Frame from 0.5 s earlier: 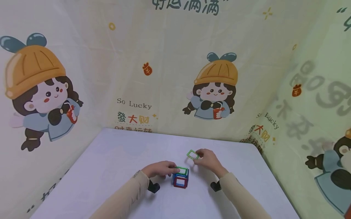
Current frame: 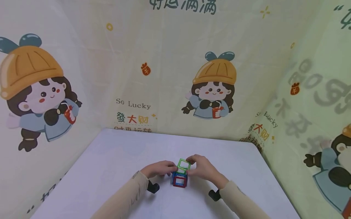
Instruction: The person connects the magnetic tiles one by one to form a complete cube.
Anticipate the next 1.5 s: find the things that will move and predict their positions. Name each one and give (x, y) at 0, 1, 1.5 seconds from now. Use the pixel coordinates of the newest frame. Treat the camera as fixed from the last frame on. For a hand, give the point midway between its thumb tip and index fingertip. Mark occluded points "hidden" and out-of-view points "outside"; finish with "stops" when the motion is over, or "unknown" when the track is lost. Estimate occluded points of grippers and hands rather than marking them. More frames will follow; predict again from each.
green square magnetic tile: (184, 165) (179, 176) (178, 176)
right hand: (186, 169) (180, 180) (179, 180)

